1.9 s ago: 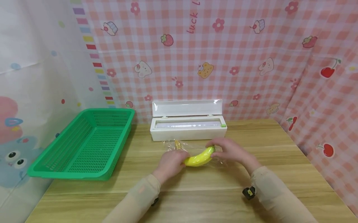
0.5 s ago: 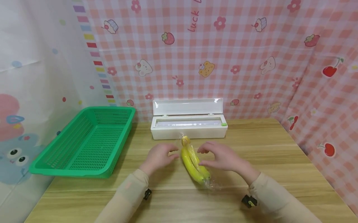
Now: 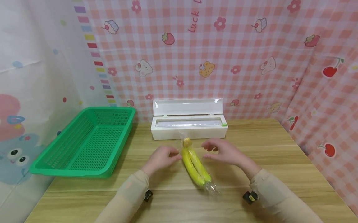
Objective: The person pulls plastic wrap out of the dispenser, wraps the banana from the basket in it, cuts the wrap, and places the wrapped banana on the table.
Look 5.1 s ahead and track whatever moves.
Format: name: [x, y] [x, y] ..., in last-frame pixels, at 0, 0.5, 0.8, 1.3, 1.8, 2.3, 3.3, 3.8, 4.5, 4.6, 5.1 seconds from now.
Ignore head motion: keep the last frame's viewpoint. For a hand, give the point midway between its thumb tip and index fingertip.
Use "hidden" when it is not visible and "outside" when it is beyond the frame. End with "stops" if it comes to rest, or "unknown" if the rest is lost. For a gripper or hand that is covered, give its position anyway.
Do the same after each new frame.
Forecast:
left hand: [180, 154] [183, 155] [184, 153] [186, 151] [188, 150] [189, 150] [190, 151] [190, 148] stops
right hand: [201, 149] [201, 148] [199, 147] [194, 148] [192, 152] [193, 152] [193, 150] [193, 149] stops

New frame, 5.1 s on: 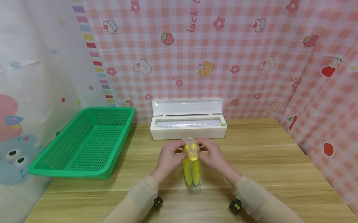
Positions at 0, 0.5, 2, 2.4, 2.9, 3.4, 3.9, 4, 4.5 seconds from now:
left hand: [187, 147] [185, 151] [201, 166] [198, 166] [201, 168] [194, 159] [194, 166] [192, 165] [189, 157]

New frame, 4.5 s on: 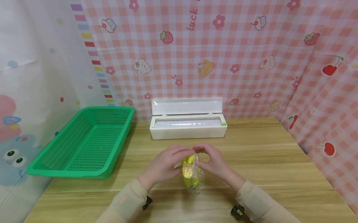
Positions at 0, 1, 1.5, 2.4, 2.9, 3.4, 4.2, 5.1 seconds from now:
yellow bananas in clear plastic wrap: [191, 170] [190, 171] [190, 172] [190, 172] [189, 165] [187, 158] [189, 145] [194, 149]
left hand: [189, 157] [187, 155] [186, 153] [187, 153] [182, 149] [177, 145] [176, 147] [187, 149]
right hand: [193, 153] [191, 161] [188, 163] [187, 158] [192, 151] [191, 154] [199, 149] [197, 149]

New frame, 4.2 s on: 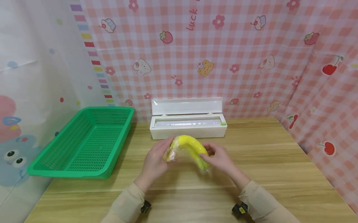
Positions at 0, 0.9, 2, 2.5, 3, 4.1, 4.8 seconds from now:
yellow bananas in clear plastic wrap: [189, 145] [194, 149] [190, 155] [186, 156] [187, 158] [190, 160] [191, 161]
left hand: [176, 147] [187, 149] [187, 147] [183, 146] [184, 148] [187, 150] [188, 150]

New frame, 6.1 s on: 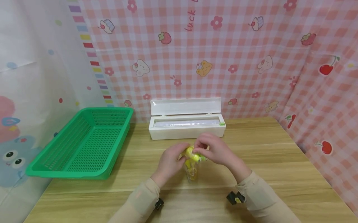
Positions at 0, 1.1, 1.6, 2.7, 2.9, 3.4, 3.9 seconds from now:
right hand: [193, 149] [199, 144] [193, 151] [197, 145] stops

